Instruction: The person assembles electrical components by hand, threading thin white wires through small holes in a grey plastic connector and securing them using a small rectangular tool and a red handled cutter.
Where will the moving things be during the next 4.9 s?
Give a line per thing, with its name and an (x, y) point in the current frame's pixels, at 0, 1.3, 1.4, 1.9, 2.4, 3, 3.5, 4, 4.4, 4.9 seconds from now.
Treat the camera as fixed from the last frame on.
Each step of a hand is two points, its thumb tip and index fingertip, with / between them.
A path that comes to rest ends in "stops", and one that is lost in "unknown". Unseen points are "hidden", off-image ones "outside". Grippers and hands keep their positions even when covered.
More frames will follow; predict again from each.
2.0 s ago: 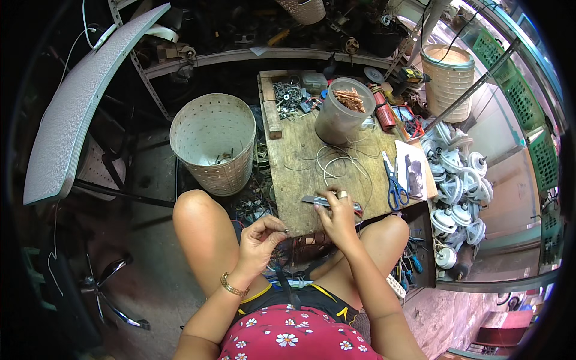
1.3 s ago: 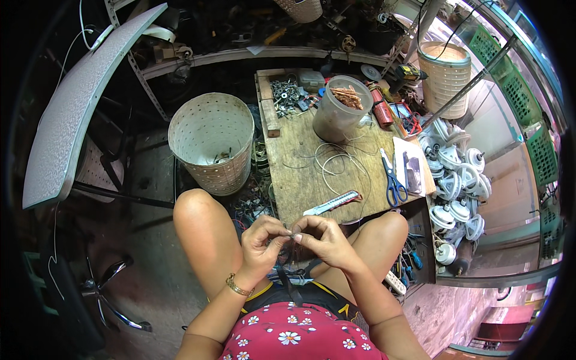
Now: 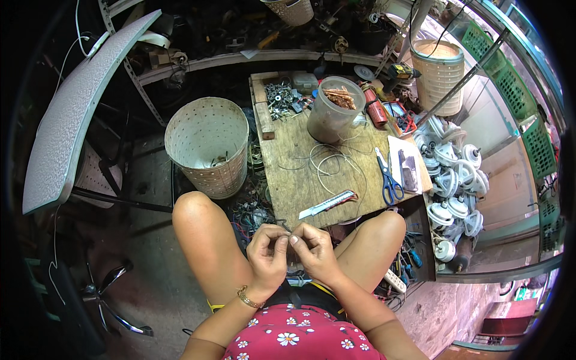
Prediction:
thin white wire: (289, 235) (279, 230) (286, 230) (275, 281) (299, 267) (341, 238) (272, 205) (123, 252) (273, 157) (283, 175)
left hand: (286, 236)/(285, 235) (206, 181)/(214, 181) (209, 183)/(217, 182) (82, 215)/(80, 210) (102, 226)/(107, 227) (340, 243)/(331, 228) (182, 170)/(192, 178) unknown
right hand: (291, 238)/(296, 243) (347, 243)/(335, 260) (360, 218)/(355, 246) (449, 248)/(447, 252) (465, 242)/(461, 248) (356, 219)/(343, 230) (430, 157)/(423, 165) (287, 260)/(290, 258) (315, 187)/(308, 187) (283, 182)/(287, 166)

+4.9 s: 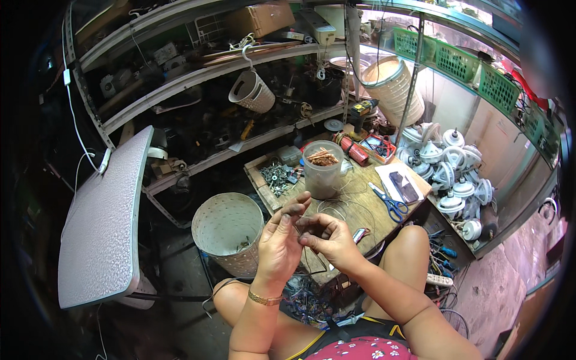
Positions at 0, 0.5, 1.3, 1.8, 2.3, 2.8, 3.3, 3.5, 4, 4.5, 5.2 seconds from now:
thin white wire: (301, 232) (315, 244) (264, 249) (208, 259) (289, 190) (343, 141) (331, 172) (335, 179) (333, 170) (338, 190) (317, 202)
left hand: (287, 215)/(301, 207) (312, 249)/(310, 246) (96, 180)/(103, 170) (84, 64)/(83, 64) (404, 99)/(410, 102) (317, 178)/(321, 181) (318, 183)/(320, 190) (317, 193)/(315, 193) (319, 182)/(321, 180) (303, 231)/(305, 229) (304, 221)/(303, 224)
right hand: (303, 238)/(302, 226) (312, 253)/(311, 249) (393, 227)/(392, 227) (355, 303)/(355, 302) (307, 183)/(301, 168) (368, 104)/(361, 114) (348, 152)/(341, 154) (352, 154)/(351, 160) (354, 172)/(360, 183) (366, 147)/(361, 154) (332, 168)/(329, 180)

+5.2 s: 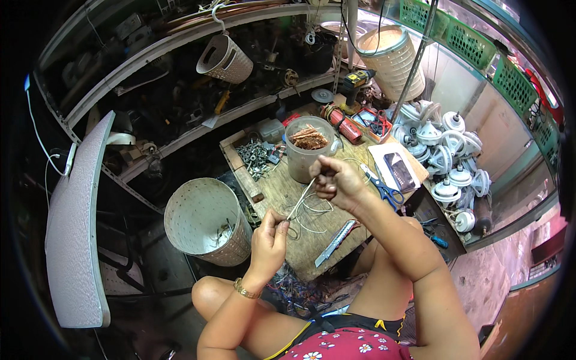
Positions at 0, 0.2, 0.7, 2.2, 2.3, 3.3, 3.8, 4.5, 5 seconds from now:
red-handled utility knife: (337, 242) (337, 242) (328, 249) (307, 208) (307, 207) (318, 202) (325, 197) (340, 190) (327, 195)
thin white wire: (301, 199) (288, 182) (275, 167) (300, 184) (301, 183) (307, 181) (310, 179) (310, 176) (313, 172)
left hand: (286, 221)/(285, 225) (258, 212)/(263, 216) (255, 213)/(261, 211) (286, 207)/(287, 210) (285, 208)/(286, 210) (287, 217)/(284, 219) (286, 220)/(285, 224) (284, 222)/(283, 226) (296, 215)/(296, 215)
right hand: (321, 156)/(317, 173) (323, 164)/(323, 173) (334, 242)/(328, 237) (292, 206)/(288, 201) (293, 206)/(288, 202) (303, 195)/(302, 191) (307, 189)/(306, 186) (324, 173)/(321, 167) (312, 187)/(307, 182)

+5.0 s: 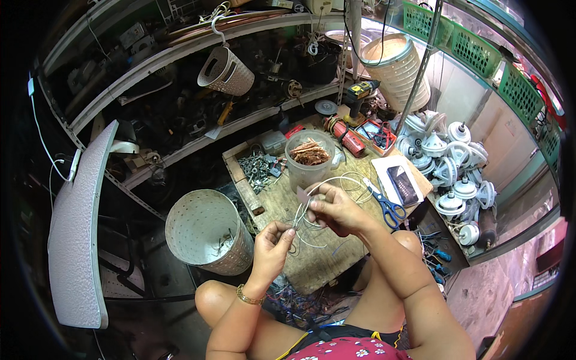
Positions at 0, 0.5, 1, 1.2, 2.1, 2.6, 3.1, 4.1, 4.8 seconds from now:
red-handled utility knife: (323, 213) (309, 231) (310, 230) (313, 225) (315, 224) (318, 221) (323, 217) (328, 213) (356, 200)
thin white wire: (311, 189) (306, 190) (307, 191) (309, 192) (316, 196) (315, 197) (316, 198) (314, 201) (315, 210)
left hand: (292, 231)/(293, 231) (292, 233)/(296, 232) (290, 239)/(290, 243) (290, 240)/(289, 245) (289, 239)/(290, 244) (289, 238)/(290, 244) (289, 241)/(289, 246) (289, 243)/(287, 247) (283, 253)/(278, 258)
right hand: (309, 204)/(305, 198) (296, 228)/(295, 222) (296, 226)/(294, 220) (299, 219)/(297, 213) (301, 220)/(299, 214) (304, 215)/(301, 211) (309, 208)/(305, 203) (314, 204)/(312, 201) (341, 179)/(338, 178)

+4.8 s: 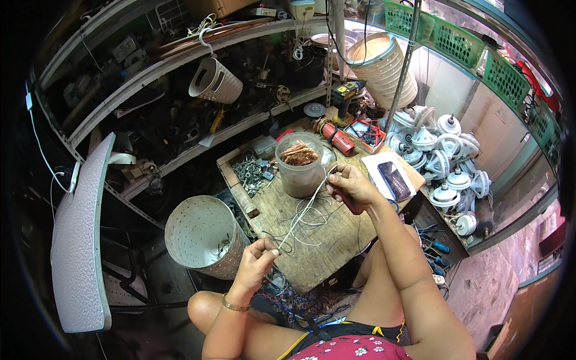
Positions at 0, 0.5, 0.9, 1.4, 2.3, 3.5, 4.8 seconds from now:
red-handled utility knife: (346, 196) (350, 195) (311, 221) (333, 200) (333, 237) stops
thin white wire: (306, 208) (303, 212) (291, 218) (299, 204) (286, 223) (283, 222) (287, 214)
left hand: (278, 251)/(273, 255) (272, 254)/(268, 259) (281, 226)/(284, 220) (276, 224)/(279, 227) (279, 228)/(280, 230) (279, 225)/(278, 223) (296, 226)/(286, 210)
right hand: (330, 177)/(327, 176) (335, 173)/(333, 171) (297, 216)/(297, 213) (318, 197)/(317, 193) (291, 222)/(290, 223) (283, 221)/(282, 222) (291, 210)/(290, 210)

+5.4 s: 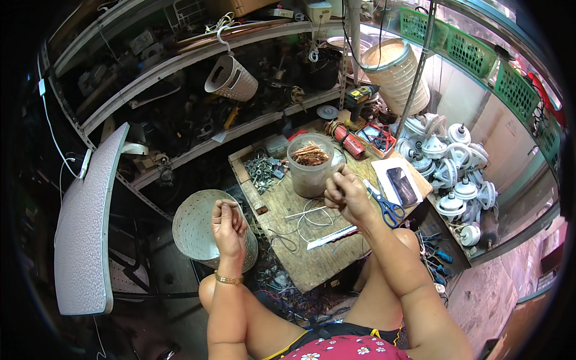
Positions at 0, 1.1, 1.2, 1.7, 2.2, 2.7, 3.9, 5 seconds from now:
thin white wire: (304, 212) (310, 254) (312, 257) (233, 317) (263, 250) (254, 285) (273, 273) (269, 287)
left hand: (233, 206)/(241, 208) (216, 300)/(225, 299) (209, 304)/(217, 303) (199, 295)/(203, 297) (232, 269)/(240, 270) (182, 243)/(192, 249) (229, 287)/(241, 289) (234, 311)/(231, 318)
right hand: (334, 179)/(331, 183) (391, 200)/(390, 197) (400, 196)/(399, 193) (407, 242)/(405, 235) (275, 279)/(266, 262) (267, 284)/(258, 271) (290, 238)/(278, 254) (368, 221)/(368, 226)

